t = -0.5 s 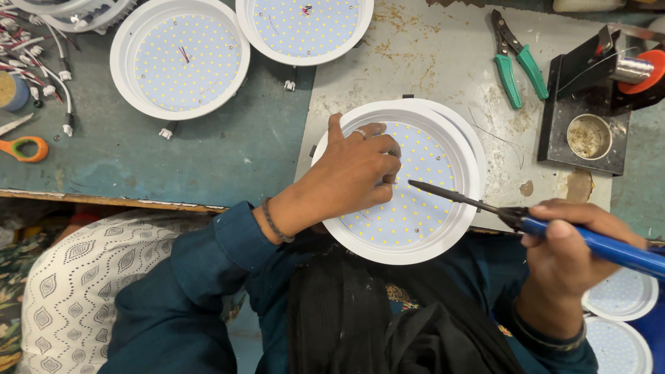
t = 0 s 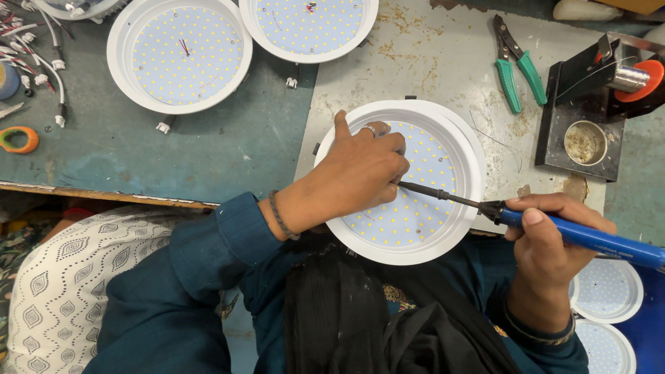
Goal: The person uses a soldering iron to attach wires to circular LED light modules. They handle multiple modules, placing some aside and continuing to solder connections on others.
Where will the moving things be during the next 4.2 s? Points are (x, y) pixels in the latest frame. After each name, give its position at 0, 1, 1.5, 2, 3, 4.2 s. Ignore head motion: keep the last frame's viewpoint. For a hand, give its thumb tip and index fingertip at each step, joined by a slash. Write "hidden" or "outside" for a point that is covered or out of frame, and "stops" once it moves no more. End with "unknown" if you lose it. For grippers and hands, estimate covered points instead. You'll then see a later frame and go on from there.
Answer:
blue soldering iron: (525, 219) (539, 220) (532, 222) (529, 222) (588, 207) (511, 155)
round white LED module: (396, 186) (402, 186) (404, 187) (405, 186) (401, 190) (310, 10)
left hand: (388, 188)/(391, 178) (393, 184)/(395, 176) (391, 190)/(381, 188) (390, 190)/(383, 186) (362, 128)/(356, 106) (395, 186)/(401, 166)
right hand: (531, 209)/(518, 207) (558, 208)/(548, 204) (549, 211)/(533, 211) (540, 211)/(529, 210) (631, 228)/(608, 208) (476, 201)/(506, 163)

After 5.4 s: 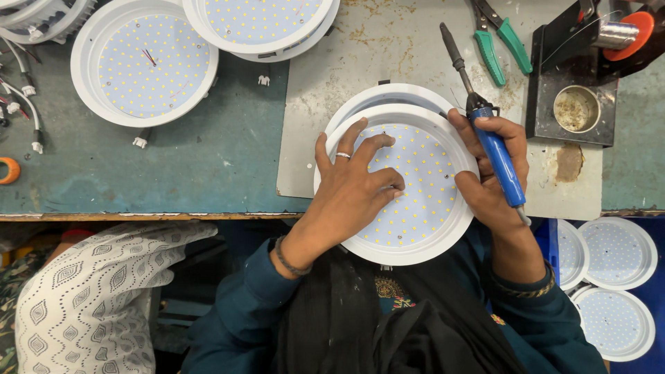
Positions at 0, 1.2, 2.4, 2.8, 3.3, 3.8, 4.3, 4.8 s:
blue soldering iron: (483, 123) (565, 165) (655, 184) (657, 185) (662, 193) (582, 214) (540, 204) (544, 204)
left hand: (398, 197)/(396, 192) (388, 190)/(384, 188) (390, 192)/(390, 183) (392, 190)/(391, 182) stops
right hand: (462, 173)/(480, 126) (568, 196)/(593, 149) (649, 167)/(647, 164) (655, 169)/(652, 166) outside/(664, 179) (604, 206)/(600, 203) (538, 194)/(536, 194) (544, 195)/(542, 196)

